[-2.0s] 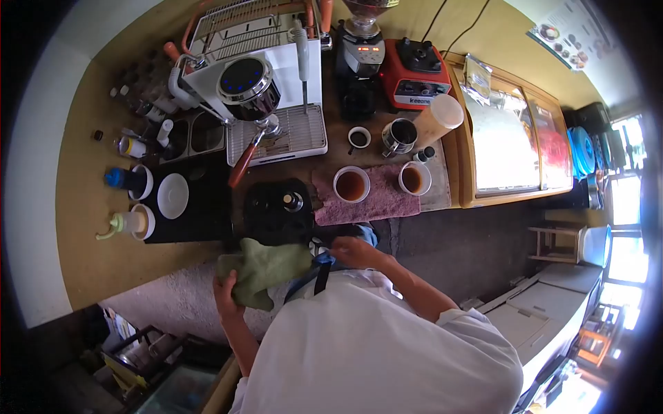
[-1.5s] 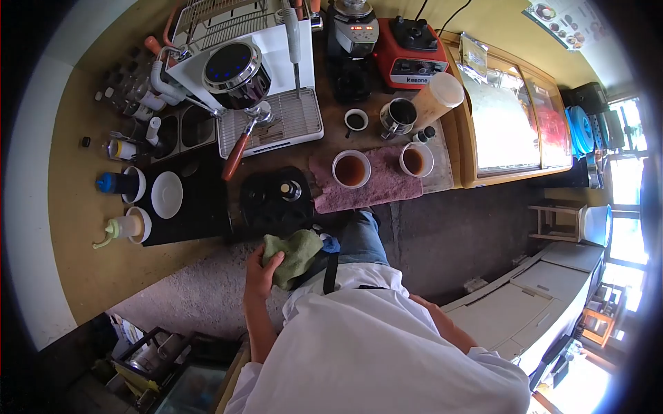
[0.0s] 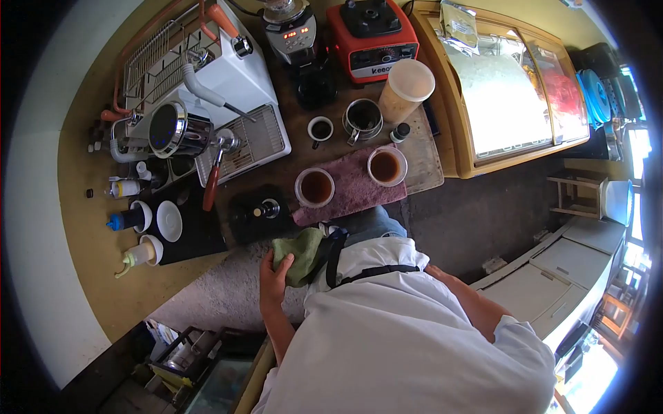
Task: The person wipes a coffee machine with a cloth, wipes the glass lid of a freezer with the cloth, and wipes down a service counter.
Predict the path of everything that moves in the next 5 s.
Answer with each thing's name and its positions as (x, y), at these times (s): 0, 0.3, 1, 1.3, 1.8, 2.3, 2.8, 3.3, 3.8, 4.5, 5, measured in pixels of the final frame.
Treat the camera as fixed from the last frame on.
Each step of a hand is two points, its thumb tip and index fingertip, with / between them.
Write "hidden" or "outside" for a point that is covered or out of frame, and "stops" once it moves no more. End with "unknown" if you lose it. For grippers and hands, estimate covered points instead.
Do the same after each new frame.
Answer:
green cleaning cloth: (298, 255) (301, 253) (352, 242) (377, 238) (437, 206) (471, 220) (460, 240) (512, 240) (546, 278) (561, 342) (550, 345)
left hand: (290, 254)/(289, 247) (294, 258)/(292, 252) (347, 259)/(336, 248) (324, 231)/(320, 227) (399, 195)/(397, 180) (452, 222)/(451, 210) (444, 239)/(445, 230) (491, 232)/(490, 224) (550, 262)/(551, 256) (573, 334)/(580, 335) (555, 338)/(556, 341)
right hand: (415, 271)/(412, 264) (418, 266)/(412, 257) (376, 252)/(371, 236) (401, 255)/(404, 245) (446, 220)/(442, 211) (469, 232)/(471, 221) (473, 257)/(474, 246) (518, 256)/(525, 250) (543, 298)/(543, 298) (554, 367)/(554, 374) (552, 344)/(546, 354)

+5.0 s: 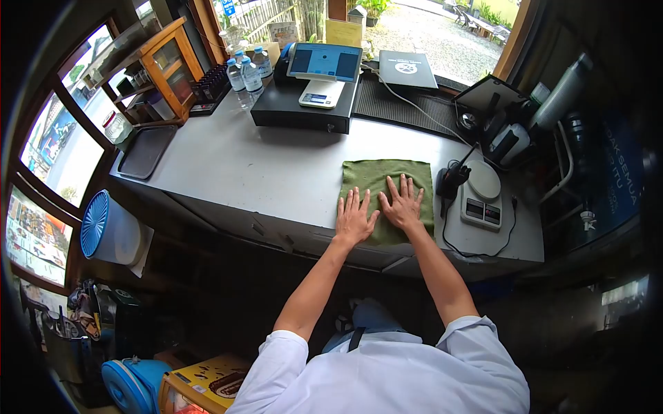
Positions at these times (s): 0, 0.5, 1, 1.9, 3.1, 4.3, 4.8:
green cleaning cloth: (386, 199) (372, 168) (360, 188) (203, 162) (277, 175) (198, 156) (194, 162)
left hand: (377, 212)/(366, 191) (277, 181)/(262, 169) unknown
right hand: (380, 196)/(390, 176) (361, 167)/(381, 149) (361, 169)/(372, 158) (258, 172)/(258, 165) (310, 175)/(314, 165) (207, 166)/(210, 155) (196, 164)/(203, 148)

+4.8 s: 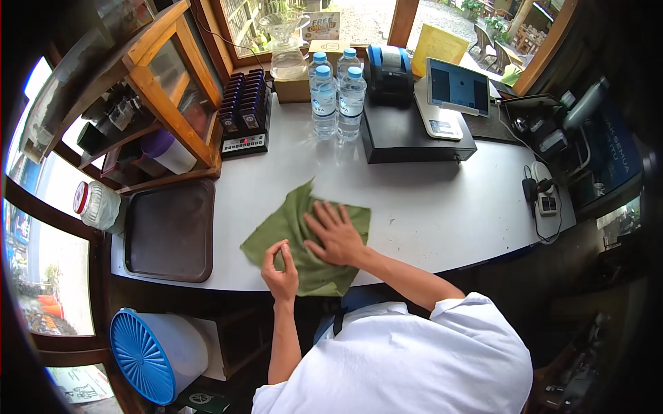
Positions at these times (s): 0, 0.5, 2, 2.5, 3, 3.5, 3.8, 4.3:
green cleaning cloth: (306, 240) (299, 238) (294, 236) (280, 202) (264, 215) (259, 222) (243, 245) (262, 228)
left hand: (284, 247)/(284, 244) (304, 246)/(285, 231) (240, 255)/(237, 256) (239, 257)/(236, 258) (224, 262)/(222, 262) (219, 266)/(218, 263) (252, 257)/(244, 239) (285, 233)/(273, 207)
right hand: (310, 242)/(310, 214) (305, 233)/(298, 208) (289, 208)/(297, 188) (280, 181)/(284, 164) (252, 208)/(254, 180) (255, 212)/(258, 185) (262, 235)/(263, 214) (315, 273)/(314, 268)

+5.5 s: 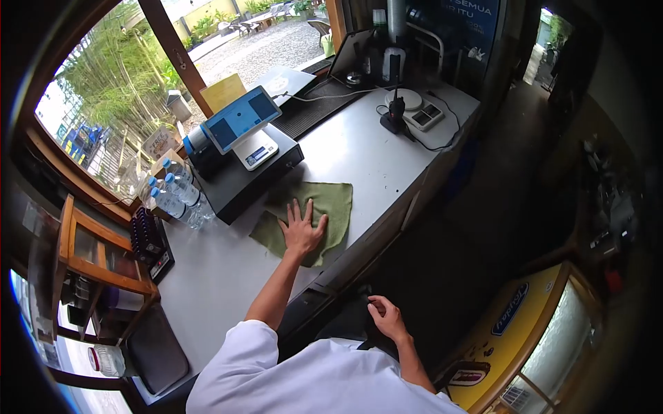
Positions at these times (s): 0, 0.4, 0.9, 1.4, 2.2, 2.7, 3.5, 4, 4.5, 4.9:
green cleaning cloth: (307, 220) (338, 178) (355, 183) (351, 196) (372, 182) (352, 172) (453, 211) (471, 261) (496, 325) (494, 401)
left hand: (327, 218)/(310, 200) (359, 174)/(345, 157) (379, 197)/(364, 166) (374, 203)/(349, 175) (378, 189)/(363, 161) (365, 167)/(338, 158) (450, 191)/(448, 200) (475, 254)/(476, 263) (501, 320)/(502, 321) (514, 376)/(515, 372)
right hand: (370, 306)/(370, 299) (385, 240)/(384, 236) (365, 163)/(359, 158) (357, 177)/(349, 166) (378, 163)/(372, 158) (411, 192)/(405, 191) (448, 208)/(441, 204) (471, 269)/(477, 262) (499, 344)/(495, 342) outside

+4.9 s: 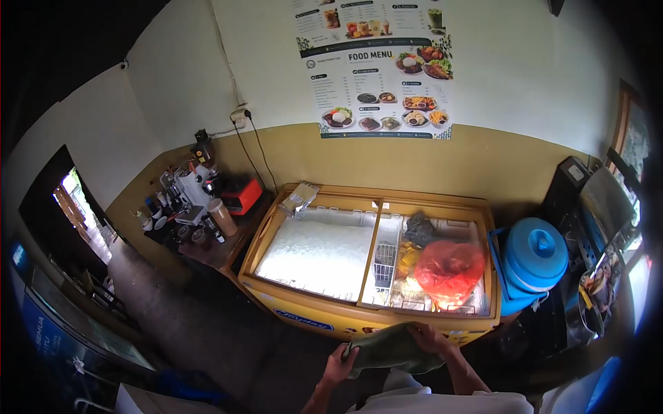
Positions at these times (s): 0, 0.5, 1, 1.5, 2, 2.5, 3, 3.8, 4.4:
green cleaning cloth: (394, 350) (430, 276) (436, 273) (395, 274) (393, 272) (388, 272) (393, 266) (396, 275) (422, 278)
left hand: (358, 349)/(354, 346) (384, 298)/(378, 294) (379, 325)/(374, 330) (337, 303)/(333, 311) (320, 284)/(315, 295) (337, 276)/(336, 280) (334, 277)/(334, 281) (334, 253)/(338, 252) (342, 154)/(358, 138)
right hand: (410, 328)/(409, 322) (429, 257)/(435, 243) (416, 280)/(429, 264) (375, 289)/(383, 268) (372, 286)/(387, 268) (377, 279)/(396, 265) (379, 270)/(401, 258) (385, 282)/(408, 268) (415, 284)/(436, 271)

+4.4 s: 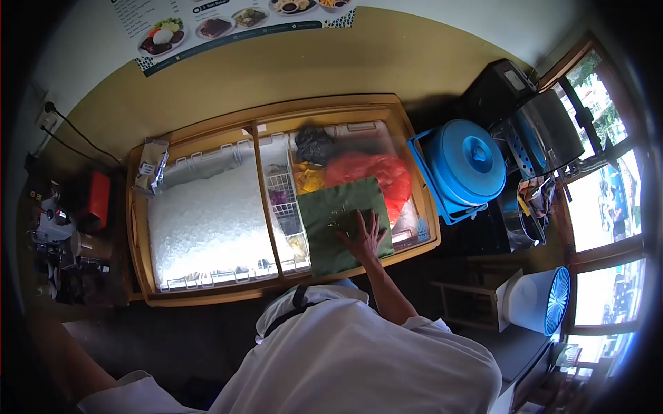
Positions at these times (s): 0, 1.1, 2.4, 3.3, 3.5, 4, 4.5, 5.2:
green cleaning cloth: (345, 226) (356, 189) (296, 163) (354, 213) (354, 218) (306, 238) (225, 263) (173, 236)
right hand: (338, 236)/(359, 211) (348, 195)/(365, 171) (292, 160)/(293, 139) (361, 223)/(375, 200) (380, 224)/(394, 204) (327, 252)/(319, 242) (274, 288)/(275, 270) (322, 259)/(357, 233)

